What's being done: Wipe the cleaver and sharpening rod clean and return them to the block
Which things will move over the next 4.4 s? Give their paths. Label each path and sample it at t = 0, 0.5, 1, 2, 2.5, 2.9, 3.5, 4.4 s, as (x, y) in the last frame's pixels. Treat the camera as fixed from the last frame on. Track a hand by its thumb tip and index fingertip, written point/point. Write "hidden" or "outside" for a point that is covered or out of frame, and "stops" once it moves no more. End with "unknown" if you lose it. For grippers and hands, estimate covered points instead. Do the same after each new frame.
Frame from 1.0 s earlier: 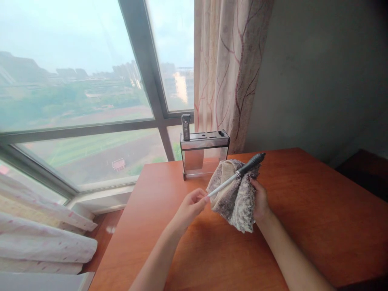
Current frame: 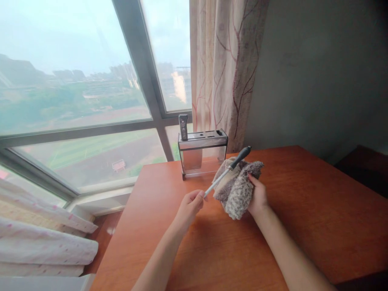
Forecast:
sharpening rod with black handle: (223, 175) (232, 184) (226, 177) (230, 197) (215, 228) (218, 221) (232, 183) (232, 186)
fluffy gray cloth: (240, 186) (244, 179) (241, 179) (243, 180) (223, 197) (229, 188) (243, 175) (250, 174)
left hand: (205, 191)/(207, 202) (211, 195)/(212, 207) (206, 194)/(207, 202) (219, 204)/(219, 213) (210, 197)/(208, 200) (205, 193)/(204, 197) (216, 202)/(218, 207) (216, 199)/(219, 211)

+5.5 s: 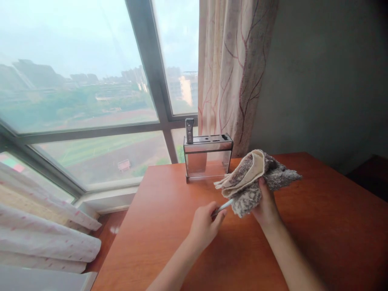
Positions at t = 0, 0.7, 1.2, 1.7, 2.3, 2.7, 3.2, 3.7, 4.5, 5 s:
sharpening rod with black handle: (229, 203) (234, 207) (231, 194) stops
fluffy gray cloth: hidden (255, 182) (248, 180) (248, 180) (246, 182) stops
left hand: (226, 211)/(222, 220) (226, 213)/(227, 227) (218, 204)/(217, 211) (219, 204)/(219, 213) (218, 203)/(221, 217) (217, 205)/(217, 209) (219, 205)/(220, 214) (217, 202)/(216, 215) (218, 204)/(217, 216) (221, 208)/(217, 208)

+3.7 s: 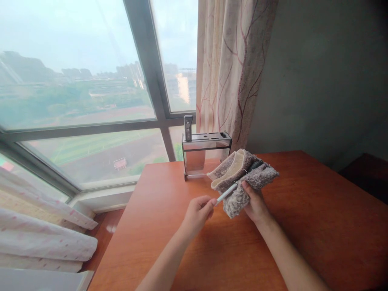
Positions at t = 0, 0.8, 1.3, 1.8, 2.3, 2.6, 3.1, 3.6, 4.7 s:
fluffy gray cloth: (241, 180) (241, 181) (243, 180) (249, 176) (254, 177) (252, 177) (245, 177) (247, 175) (248, 174)
right hand: (244, 181)/(243, 171) (244, 181)/(244, 172) (247, 180)/(248, 170) (263, 174)/(253, 168) (264, 175)/(258, 167) (261, 174)/(259, 168) (267, 174)/(248, 168) (260, 176)/(251, 170) (261, 176)/(254, 169)

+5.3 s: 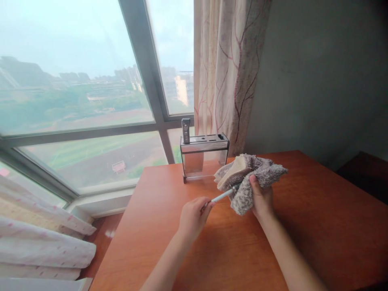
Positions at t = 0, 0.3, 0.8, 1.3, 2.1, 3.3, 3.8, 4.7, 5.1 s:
sharpening rod with black handle: (226, 194) (226, 194) (227, 198) (223, 194) (223, 197) (228, 205) (223, 199) (223, 203) (225, 207)
fluffy gray cloth: (247, 180) (249, 181) (248, 176) (249, 180) (250, 180) (254, 181) (252, 180) (250, 180) (235, 184)
left hand: (213, 204)/(212, 207) (213, 204)/(213, 212) (215, 205)/(216, 219) (213, 204)/(211, 210) (212, 205)/(211, 214) (220, 211)/(221, 223) (216, 208)/(216, 217) (219, 208)/(218, 220) (221, 206)/(222, 222)
right hand: (251, 177)/(251, 172) (250, 178)/(251, 178) (254, 178)/(251, 168) (255, 176)/(254, 173) (259, 174)/(257, 169) (266, 174)/(263, 167) (259, 174)/(259, 169) (258, 173)/(256, 169) (255, 181)/(236, 179)

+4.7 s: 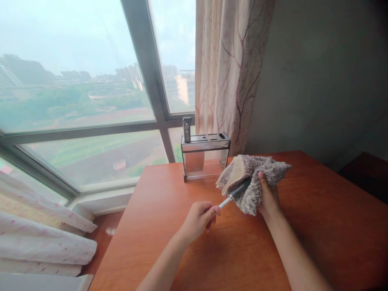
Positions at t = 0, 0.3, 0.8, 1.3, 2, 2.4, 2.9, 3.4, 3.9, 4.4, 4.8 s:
sharpening rod with black handle: (224, 203) (225, 207) (225, 201) (232, 205) (221, 191) (231, 200) (227, 200) (218, 190) (226, 190) (227, 197) (222, 189)
fluffy gray cloth: (251, 179) (236, 183) (247, 179) (240, 178) (239, 162) (239, 165) (230, 176) (237, 170) (237, 171) (225, 181) (226, 177)
left hand: (220, 207)/(219, 219) (222, 206)/(223, 222) (222, 207)/(222, 215) (230, 222)/(232, 230) (215, 205)/(216, 206) (226, 213)/(225, 230) (222, 210)/(223, 226) (212, 202)/(212, 204) (219, 204)/(218, 213) (223, 209)/(222, 216) (218, 200)/(216, 216)
right hand: (260, 173)/(257, 169) (257, 181)/(238, 178) (257, 172)/(252, 165) (258, 167)/(237, 164) (247, 153)/(245, 148) (257, 154)/(235, 151) (243, 168)/(233, 160) (240, 166)/(240, 161) (246, 167)/(243, 158) (244, 177)/(229, 178) (232, 171)/(232, 168)

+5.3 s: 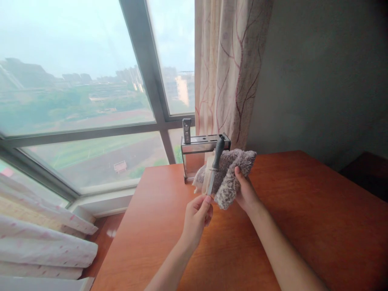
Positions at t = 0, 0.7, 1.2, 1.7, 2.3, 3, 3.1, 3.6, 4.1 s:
sharpening rod with black handle: (211, 183) (217, 186) (224, 199) (228, 193) (208, 185) (215, 183) (216, 183) (235, 179) (231, 173)
fluffy gray cloth: (225, 176) (223, 176) (237, 171) (238, 172) (231, 171) (209, 187) (212, 187) (232, 174) (221, 181)
left hand: (211, 197)/(214, 208) (214, 199)/(215, 211) (222, 207)/(222, 217) (222, 205)/(223, 217) (207, 197)/(214, 207) (215, 198)/(216, 209) (217, 198)/(218, 208) (227, 216)/(225, 226) (222, 213)/(223, 219)
right hand: (235, 169)/(228, 164) (233, 173)/(230, 169) (247, 167)/(242, 159) (252, 166)/(245, 159) (248, 170)/(238, 165) (214, 186)/(213, 184) (217, 183)/(215, 181) (244, 167)/(236, 163) (232, 173)/(224, 172)

